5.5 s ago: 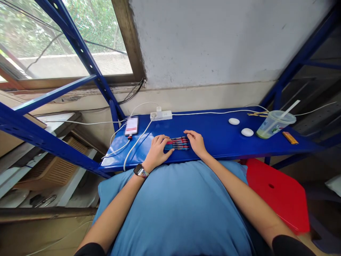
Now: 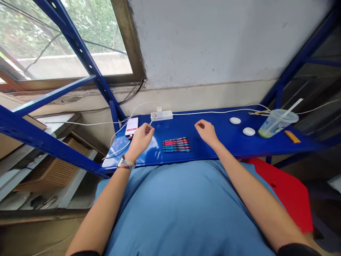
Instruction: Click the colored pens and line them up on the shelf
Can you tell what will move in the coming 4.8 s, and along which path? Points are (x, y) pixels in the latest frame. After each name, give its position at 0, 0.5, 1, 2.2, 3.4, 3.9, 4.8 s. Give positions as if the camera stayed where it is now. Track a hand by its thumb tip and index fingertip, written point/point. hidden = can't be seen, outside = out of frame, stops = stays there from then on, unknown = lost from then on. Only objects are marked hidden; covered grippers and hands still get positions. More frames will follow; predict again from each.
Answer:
light blue pen: (177, 151) (177, 151) (177, 151) (173, 152) (176, 140) stops
left hand: (153, 129)/(153, 131) (156, 140)/(157, 140) (165, 131)/(167, 132) (167, 142)/(170, 141) (168, 141)/(169, 143) (168, 139)/(167, 140) (164, 137)/(165, 145)
right hand: (196, 125)/(195, 127) (195, 134)/(192, 134) (187, 127)/(184, 127) (179, 151)/(177, 153) (184, 138)/(184, 138) (186, 136)/(185, 137) (187, 136)/(186, 136)

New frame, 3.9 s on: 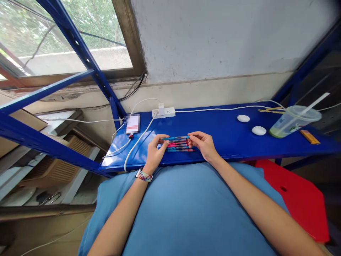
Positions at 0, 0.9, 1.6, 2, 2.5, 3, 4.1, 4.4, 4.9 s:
left hand: (170, 139)/(169, 140) (166, 136)/(167, 145) (162, 136)/(162, 133) (160, 134)/(161, 138) (159, 133)/(161, 143) (168, 137)/(167, 134) (170, 139)/(166, 135) (170, 140)/(165, 136) (171, 139)/(168, 137)
right hand: (189, 136)/(188, 136) (190, 135)/(189, 135) (195, 132)/(195, 132) (197, 131)/(197, 131) (199, 130)/(198, 131) (189, 135)/(188, 135) (189, 134)/(188, 135) (191, 133)/(186, 132) (192, 134)/(188, 130)

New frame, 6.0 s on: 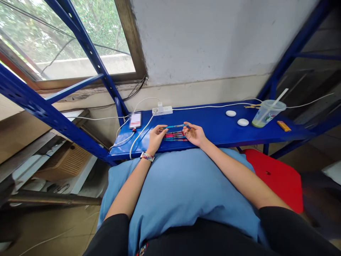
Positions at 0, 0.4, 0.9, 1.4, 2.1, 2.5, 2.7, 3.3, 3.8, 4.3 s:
right hand: (188, 125)/(185, 121) (188, 124)/(185, 121) (188, 124)/(186, 121) (185, 124)/(184, 122) (186, 129)/(181, 130) (185, 129)/(181, 131) (185, 129)/(181, 129) (183, 127)/(178, 124) (182, 130)/(178, 129) (178, 143)/(177, 144)

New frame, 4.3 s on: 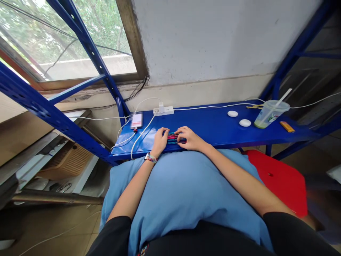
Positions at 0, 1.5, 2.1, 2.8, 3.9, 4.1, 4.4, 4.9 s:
blue pen with pink end: (173, 143) (177, 127) stops
left hand: (167, 131)/(170, 132) (169, 127)/(169, 129) (170, 128)/(169, 128) (165, 127)/(165, 126) (168, 126)/(168, 135) (166, 126)/(167, 137) (169, 127)/(169, 128) (170, 129)/(168, 123)
right hand: (179, 143)/(179, 144) (185, 126)/(186, 126) (187, 126)/(187, 125) (191, 124)/(192, 123) (187, 123)/(190, 126) stops

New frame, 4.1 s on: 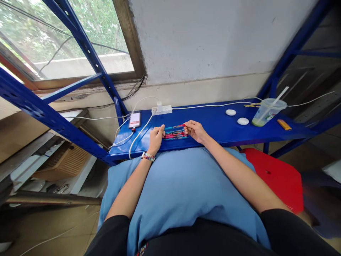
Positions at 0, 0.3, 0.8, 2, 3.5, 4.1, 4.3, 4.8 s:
left hand: (164, 125)/(165, 137) (167, 127)/(167, 127) (168, 128)/(166, 122) (169, 129)/(167, 126) stops
right hand: (184, 123)/(187, 126) (184, 122)/(189, 125) (183, 123)/(188, 126) (187, 123)/(180, 121) (189, 122)/(184, 118) stops

